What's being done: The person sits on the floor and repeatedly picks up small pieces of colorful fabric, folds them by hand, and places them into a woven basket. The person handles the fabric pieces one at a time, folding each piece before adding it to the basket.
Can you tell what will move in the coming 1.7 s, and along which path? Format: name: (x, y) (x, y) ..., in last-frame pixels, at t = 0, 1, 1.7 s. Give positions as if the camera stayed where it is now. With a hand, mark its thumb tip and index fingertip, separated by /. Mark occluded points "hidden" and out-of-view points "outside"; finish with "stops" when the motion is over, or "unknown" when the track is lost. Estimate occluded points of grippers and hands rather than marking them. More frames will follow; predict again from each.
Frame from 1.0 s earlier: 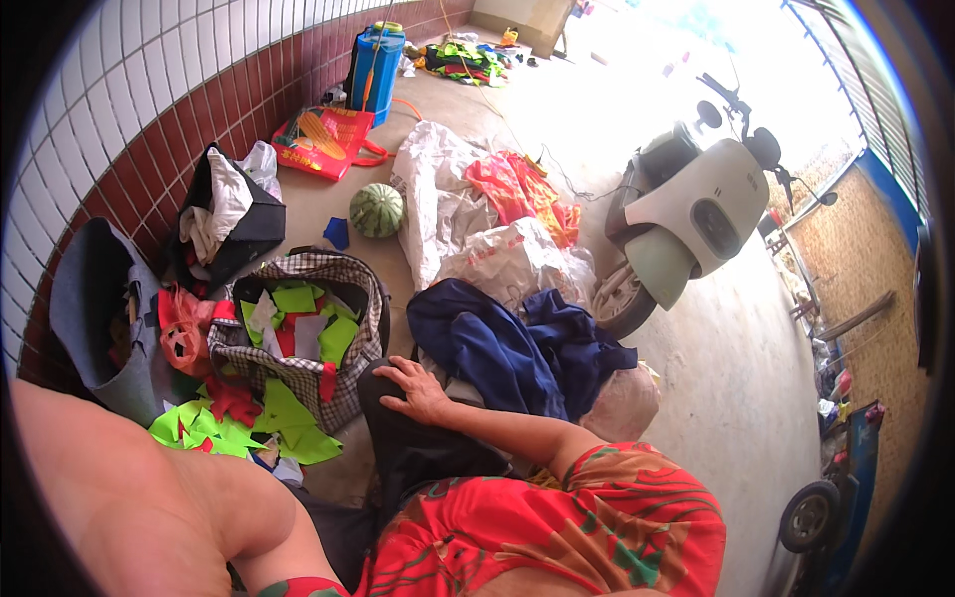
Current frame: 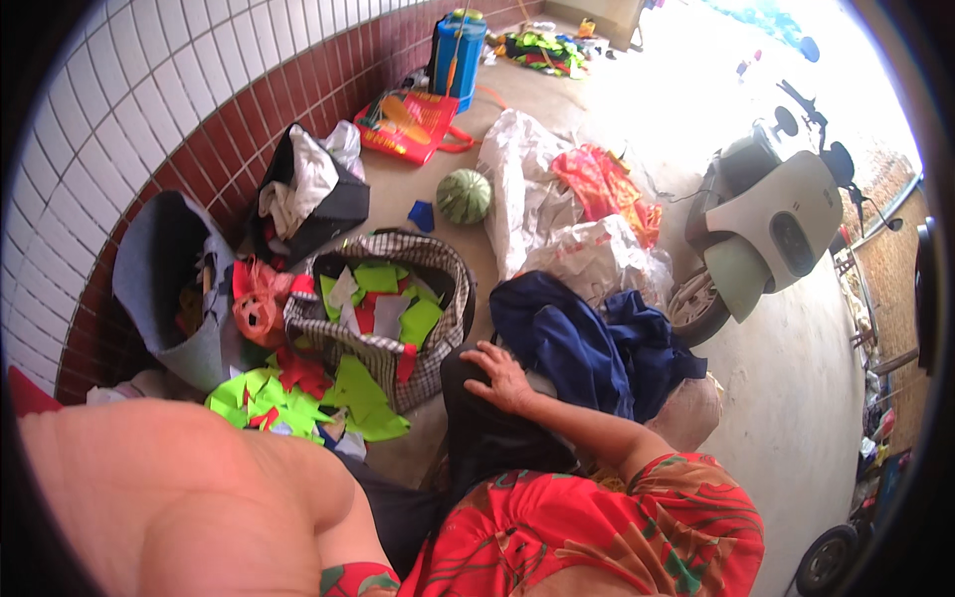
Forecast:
bunch of green, red and grey fabric scraps: (379, 303) (358, 310) (362, 303)
left hand: (360, 542)/(236, 364) (260, 299)/(271, 295) (258, 303)/(269, 301)
right hand: (472, 386)/(470, 355) (422, 321)/(428, 288) (417, 369)/(417, 347)

